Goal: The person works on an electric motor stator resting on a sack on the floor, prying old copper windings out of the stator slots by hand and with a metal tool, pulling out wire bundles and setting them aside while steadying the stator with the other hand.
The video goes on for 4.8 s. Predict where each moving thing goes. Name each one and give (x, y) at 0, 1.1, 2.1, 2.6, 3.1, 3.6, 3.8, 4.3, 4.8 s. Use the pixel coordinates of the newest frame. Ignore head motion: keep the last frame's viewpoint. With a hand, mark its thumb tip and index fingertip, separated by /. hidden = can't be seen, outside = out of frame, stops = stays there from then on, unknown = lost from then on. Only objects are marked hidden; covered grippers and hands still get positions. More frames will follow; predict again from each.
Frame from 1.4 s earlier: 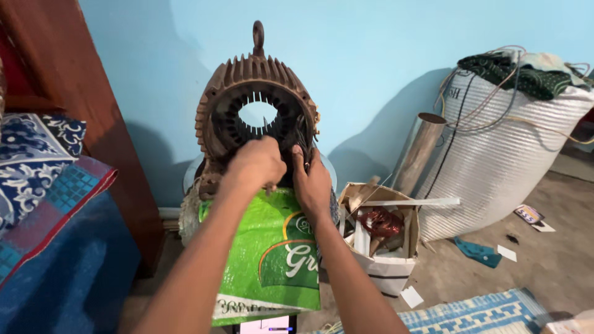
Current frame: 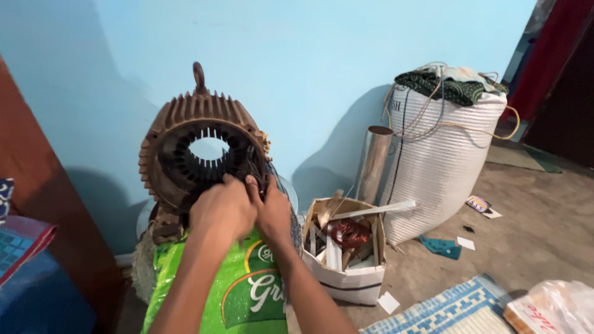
thin flat metal blade: (225, 165) (225, 169) (220, 160) (224, 171) (225, 170) (222, 158) (223, 152) (228, 198) (224, 166)
left hand: (246, 194)/(228, 186) (254, 216)/(225, 186) (251, 190)/(226, 180) (248, 216)/(221, 183) (248, 223)/(222, 187) (249, 186)/(217, 175) (251, 180)/(220, 174) (245, 252)/(213, 218) (252, 178)/(219, 180)

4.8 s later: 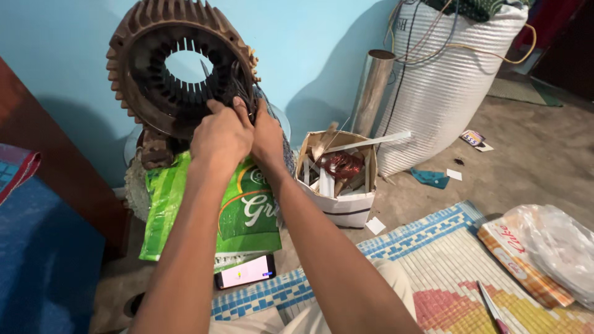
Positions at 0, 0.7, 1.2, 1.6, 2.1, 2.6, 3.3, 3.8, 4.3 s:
thin flat metal blade: (209, 85) (206, 80) (210, 91) (212, 91) (206, 88) (207, 76) (213, 105) (210, 88) (202, 78)
left hand: (240, 99)/(205, 102) (239, 108)/(207, 108) (237, 119)/(205, 112) (227, 128)/(208, 96) (222, 131)/(200, 103) (233, 116)/(204, 92) (223, 144)/(205, 107) (217, 128)/(204, 105) (221, 110)/(211, 110)

